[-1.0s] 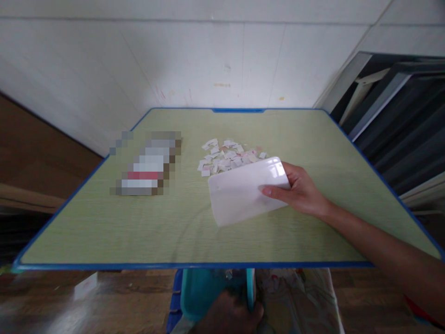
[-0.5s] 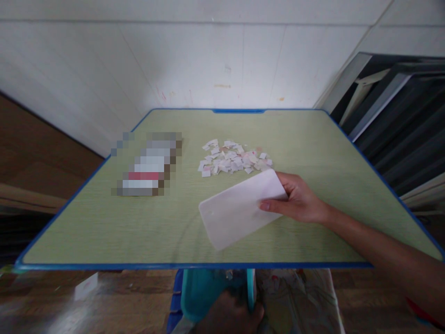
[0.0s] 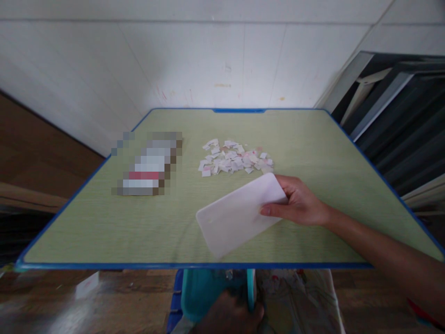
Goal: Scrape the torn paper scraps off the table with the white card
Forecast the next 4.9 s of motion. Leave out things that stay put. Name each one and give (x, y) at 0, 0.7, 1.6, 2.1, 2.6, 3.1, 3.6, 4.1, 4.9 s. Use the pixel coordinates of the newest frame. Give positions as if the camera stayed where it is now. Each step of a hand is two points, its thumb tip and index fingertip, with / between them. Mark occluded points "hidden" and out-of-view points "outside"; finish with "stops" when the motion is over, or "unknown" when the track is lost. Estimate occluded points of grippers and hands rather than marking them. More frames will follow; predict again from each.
white plastic card: (242, 214) (286, 163) (288, 165) (296, 210) (294, 153) (297, 150) (305, 150) (303, 170) (305, 145)
small clump of paper scraps: hidden hidden (261, 199) (304, 268) hidden hidden hidden hidden hidden
small clump of paper scraps: hidden hidden hidden hidden hidden hidden (268, 185) (279, 205) (300, 232)
right hand: (264, 215)/(253, 197) (296, 161)/(292, 148) (298, 163)/(292, 152) (306, 197)/(295, 189) (306, 154)/(300, 143) (306, 150)/(303, 140) (313, 150)/(309, 139) (310, 162)/(303, 151) (314, 146)/(311, 135)

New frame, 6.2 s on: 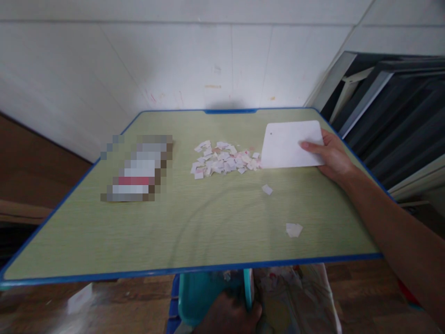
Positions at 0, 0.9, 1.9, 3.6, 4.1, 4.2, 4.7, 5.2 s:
white plastic card: (293, 145) (292, 171) (301, 202) (289, 151) (283, 164) (283, 157) (292, 176) (287, 210)
small clump of paper scraps: (293, 229) (293, 229) (313, 262) hidden hidden hidden hidden hidden
torn paper scrap: (267, 189) (280, 215) (303, 265) hidden hidden hidden hidden hidden
small clump of paper scraps: hidden hidden hidden hidden (255, 191) (265, 197) (283, 214) (296, 255)
left hand: (246, 312)/(253, 311) (246, 314)/(254, 312) (246, 322)/(256, 308) unknown
right hand: (302, 146)/(299, 136) (301, 167)/(292, 156) (310, 189)/(296, 181) (298, 149)/(295, 141) (293, 159)/(288, 149) (294, 157)/(290, 147) (300, 169)/(291, 158) (298, 195)/(285, 187)

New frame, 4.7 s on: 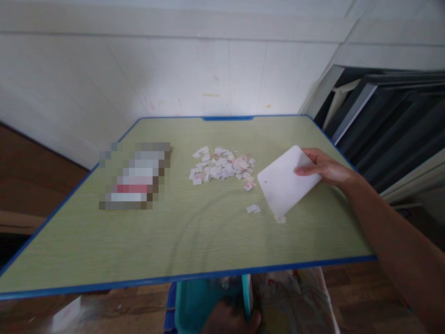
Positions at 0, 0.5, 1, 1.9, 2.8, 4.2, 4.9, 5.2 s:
white plastic card: (288, 181) (284, 215) (287, 212) (281, 172) (285, 175) (281, 174) stops
small clump of paper scraps: (280, 219) (293, 259) (293, 268) hidden hidden hidden hidden hidden
right hand: (296, 174)/(286, 163) (294, 200)/(282, 192) (297, 199)/(284, 190) (289, 169)/(282, 158) (294, 173)/(290, 164) (292, 173)/(288, 162) stops

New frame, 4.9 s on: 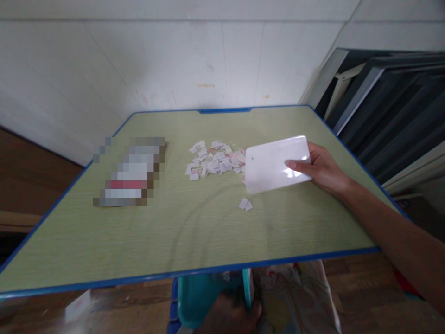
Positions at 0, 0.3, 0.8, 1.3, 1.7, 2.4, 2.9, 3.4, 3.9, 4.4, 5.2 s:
white plastic card: (277, 164) (279, 167) (277, 173) (276, 165) (277, 175) (274, 171) (274, 171) (274, 171) (280, 165) (280, 167) (284, 164)
square paper scrap: (248, 206) (248, 206) (248, 206) (248, 206) (248, 206) (248, 206) (248, 206) (248, 206) (248, 200) (258, 197) (258, 197)
left hand: (246, 310)/(253, 309) (246, 310)/(254, 308) (246, 313)/(255, 308) (247, 314)/(254, 307) (247, 315)/(255, 308) (247, 316)/(256, 308) (248, 320)/(257, 306) stops
right hand: (289, 164)/(285, 153) (289, 167)/(285, 155) (288, 171)/(284, 160) (287, 167)/(283, 156) (288, 173)/(283, 162) (285, 172)/(282, 161) (285, 172)/(282, 159) (286, 172)/(284, 159) (289, 166)/(286, 153) (290, 167)/(287, 155) (293, 164)/(291, 153)

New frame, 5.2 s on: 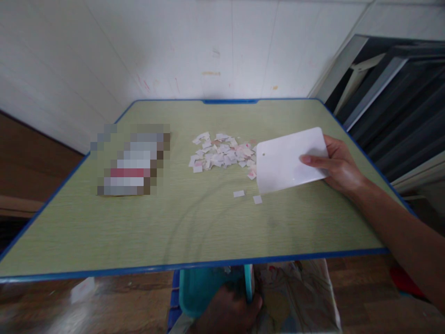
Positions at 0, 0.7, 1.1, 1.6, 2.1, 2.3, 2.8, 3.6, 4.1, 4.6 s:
white plastic card: (292, 160) (292, 158) (304, 154) (286, 171) (277, 158) (281, 159) (277, 165) (302, 155) (310, 184) (302, 197)
square paper scrap: (257, 199) (257, 199) (257, 199) (257, 199) (257, 199) (257, 199) (257, 199) (257, 199) (300, 232) (302, 247)
rectangular paper scrap: (238, 193) (238, 193) (238, 193) (238, 193) (238, 193) (237, 205) (238, 205) (270, 200) (273, 204) (273, 204)
right hand: (301, 159)/(299, 148) (302, 159)/(302, 146) (312, 157)/(313, 143) (297, 172)/(295, 157) (290, 164)/(288, 149) (292, 162)/(290, 148) (288, 169)/(286, 153) (312, 157)/(312, 143) (323, 176)/(313, 164) (315, 186)/(305, 174)

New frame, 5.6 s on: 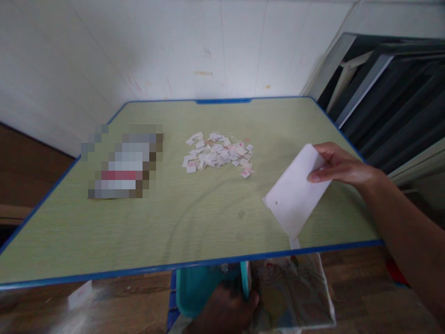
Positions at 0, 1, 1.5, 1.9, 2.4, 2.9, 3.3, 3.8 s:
white plastic card: (298, 191) (303, 188) (298, 191) (301, 198) (294, 167) (298, 192) (294, 196) (302, 185)
rectangular paper scrap: (265, 201) (265, 201) (265, 201) (265, 201) (276, 210) (296, 245) (302, 250) hidden
right hand: (312, 182)/(305, 169) (316, 180)/(310, 167) (312, 183)/(304, 171) (312, 185)/(306, 172) (306, 166)/(300, 153) (310, 182)/(301, 169) (308, 187)/(296, 175) (311, 174)/(303, 161)

